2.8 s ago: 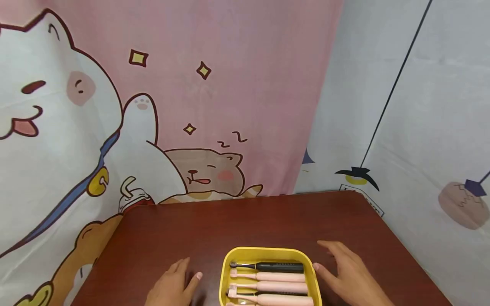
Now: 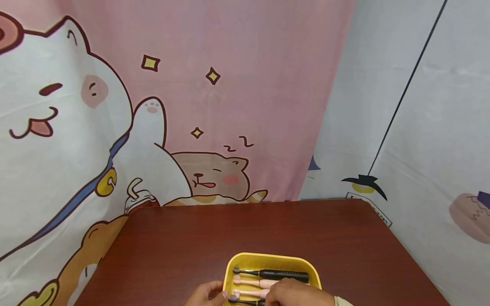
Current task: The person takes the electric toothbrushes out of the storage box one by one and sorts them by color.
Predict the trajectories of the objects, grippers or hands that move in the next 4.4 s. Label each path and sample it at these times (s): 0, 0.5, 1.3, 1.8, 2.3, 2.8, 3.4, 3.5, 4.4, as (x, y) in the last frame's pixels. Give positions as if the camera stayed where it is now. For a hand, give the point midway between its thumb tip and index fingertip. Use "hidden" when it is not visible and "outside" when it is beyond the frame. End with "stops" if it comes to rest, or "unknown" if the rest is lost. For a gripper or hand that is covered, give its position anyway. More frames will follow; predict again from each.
pink electric toothbrush: hidden hidden (277, 282) (292, 258) (309, 230) (323, 218) (328, 212) (328, 211) (324, 210)
right hand: outside outside (280, 282) (296, 255) (315, 227) (329, 216) (333, 212) (333, 211) (329, 208)

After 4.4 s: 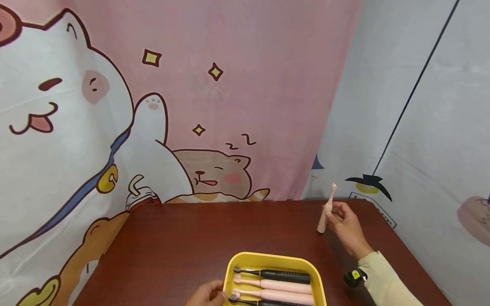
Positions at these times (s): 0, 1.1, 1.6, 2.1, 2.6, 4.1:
right hand: (333, 209) (332, 211) (339, 210) (332, 226) (297, 262) (273, 305)

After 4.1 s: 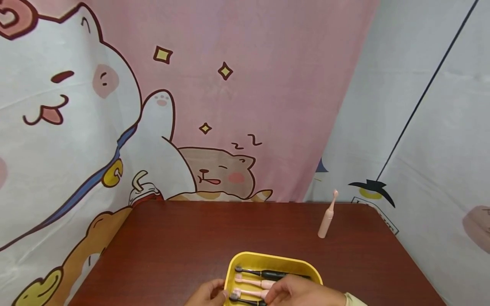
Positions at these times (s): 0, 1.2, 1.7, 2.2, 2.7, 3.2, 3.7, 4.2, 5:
pink electric toothbrush: hidden hidden hidden hidden hidden (281, 293) (290, 274) (316, 251) (347, 224)
right hand: (274, 305) outside outside outside outside (289, 296) (294, 273) (320, 243) (351, 220)

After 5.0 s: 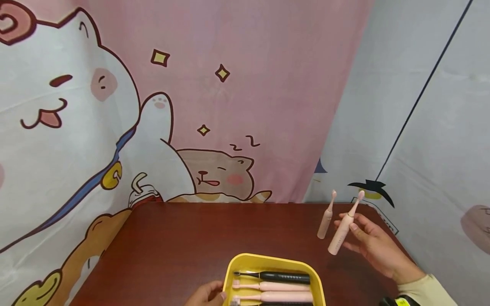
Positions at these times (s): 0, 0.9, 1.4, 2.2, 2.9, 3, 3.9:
right hand: (349, 220) (347, 211) (344, 214) (345, 213) (352, 214) (354, 216) (324, 233)

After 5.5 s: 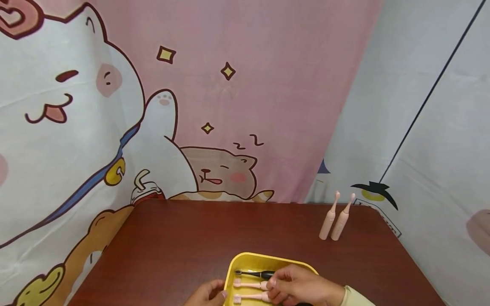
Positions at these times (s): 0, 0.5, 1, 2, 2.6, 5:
right hand: (275, 288) (273, 299) outside outside outside (367, 235)

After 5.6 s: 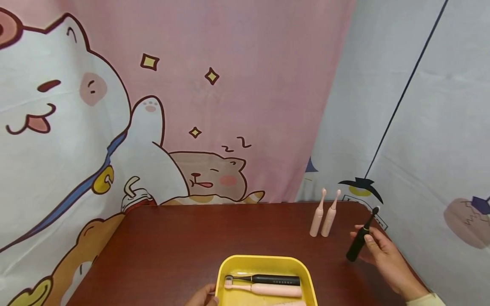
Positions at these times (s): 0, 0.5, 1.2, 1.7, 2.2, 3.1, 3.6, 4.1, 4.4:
black electric toothbrush: (361, 236) (363, 238) (366, 245) stops
right hand: (365, 232) (368, 233) (370, 238) (370, 239) (368, 239) (371, 237) (390, 233) (429, 230) (423, 228)

